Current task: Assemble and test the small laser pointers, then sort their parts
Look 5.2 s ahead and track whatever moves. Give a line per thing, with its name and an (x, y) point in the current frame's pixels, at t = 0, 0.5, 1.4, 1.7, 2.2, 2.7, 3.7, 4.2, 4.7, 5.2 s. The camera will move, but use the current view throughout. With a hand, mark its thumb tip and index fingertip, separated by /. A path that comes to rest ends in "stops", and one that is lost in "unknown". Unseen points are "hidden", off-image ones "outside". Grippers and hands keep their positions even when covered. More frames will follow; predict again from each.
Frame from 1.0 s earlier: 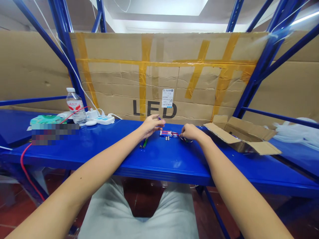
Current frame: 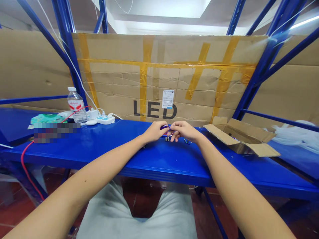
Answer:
left hand: (170, 128)/(168, 131) (167, 128)/(164, 132) (166, 127)/(165, 127) (165, 126)/(163, 124) (168, 122)/(163, 127) (151, 109)/(161, 117) stops

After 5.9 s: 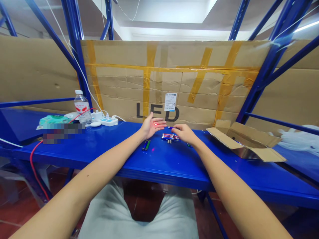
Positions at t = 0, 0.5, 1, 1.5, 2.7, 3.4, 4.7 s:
left hand: (151, 111)/(164, 118) (151, 112)/(163, 119) (152, 113)/(163, 119) (151, 112)/(163, 119) (158, 114)/(163, 121) (169, 131)/(170, 131) (164, 134)/(165, 135)
right hand: (172, 129)/(171, 134) (172, 130)/(171, 132) (173, 127)/(171, 130) (173, 129)/(170, 131) (172, 130)/(170, 130) (173, 132)/(175, 130) (176, 134)/(175, 135)

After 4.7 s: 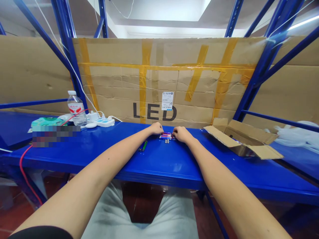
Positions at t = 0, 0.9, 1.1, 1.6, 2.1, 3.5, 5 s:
green laser pointer: (145, 145) (145, 145) (145, 145) (146, 144) hidden hidden (172, 139)
left hand: (162, 133)/(162, 134) (153, 134)/(153, 135) (145, 139)/(147, 140) (147, 140)/(147, 140) (150, 141)/(149, 140) (159, 140)/(162, 141) (162, 142)/(163, 142)
right hand: (174, 133)/(173, 134) (167, 133)/(163, 134) (154, 144)/(148, 144) (152, 144)/(145, 146) (153, 151)/(155, 151) (170, 137)/(172, 135) (174, 145)/(171, 143)

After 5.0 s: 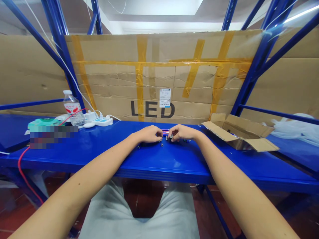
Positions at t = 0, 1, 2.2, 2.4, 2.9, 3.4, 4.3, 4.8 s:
green laser pointer: (170, 135) (169, 131) (170, 133) (169, 133) (168, 134) (169, 134) (165, 130) (165, 129)
left hand: (161, 139)/(161, 139) (169, 134)/(169, 135) (156, 141)/(159, 142) (157, 141)/(157, 141) (166, 132)/(167, 133) (164, 138)/(166, 138) (163, 130)/(163, 131) (162, 129)/(161, 131)
right hand: (173, 142)/(169, 139) (170, 137)/(169, 136) (169, 138)/(170, 136) (169, 138)/(169, 137) (169, 139)/(169, 138) (171, 138)/(168, 137) (164, 133)/(163, 136) (165, 131)/(166, 130)

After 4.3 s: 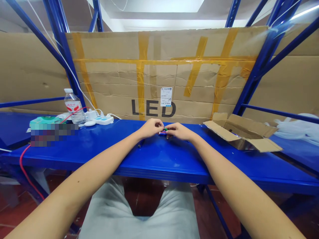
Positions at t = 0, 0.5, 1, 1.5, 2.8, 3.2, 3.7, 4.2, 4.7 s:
right hand: (165, 132)/(163, 135) (166, 130)/(167, 129) (165, 129)/(164, 128) (167, 128)/(165, 129) (167, 129)/(167, 130) (167, 130)/(167, 127) (168, 127)/(167, 130) (167, 128)/(170, 134) (167, 128)/(171, 134)

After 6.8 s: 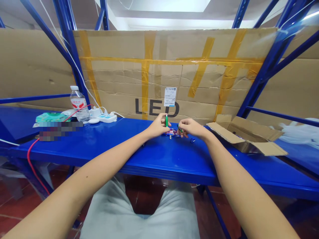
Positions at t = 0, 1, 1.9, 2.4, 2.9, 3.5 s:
green laser pointer: (167, 121) (165, 123) (166, 128) (167, 126) stops
small keychain clip: (181, 131) (173, 125) hidden hidden hidden hidden
left hand: (171, 129)/(169, 116) (171, 125)/(168, 127) (169, 126)/(169, 121) (169, 126)/(166, 123) (169, 119)/(164, 125) (156, 108)/(166, 118)
right hand: (178, 128)/(180, 129) (171, 124)/(176, 126) (173, 126)/(173, 128) (173, 125)/(172, 127) (169, 126)/(169, 130) (172, 129)/(175, 132)

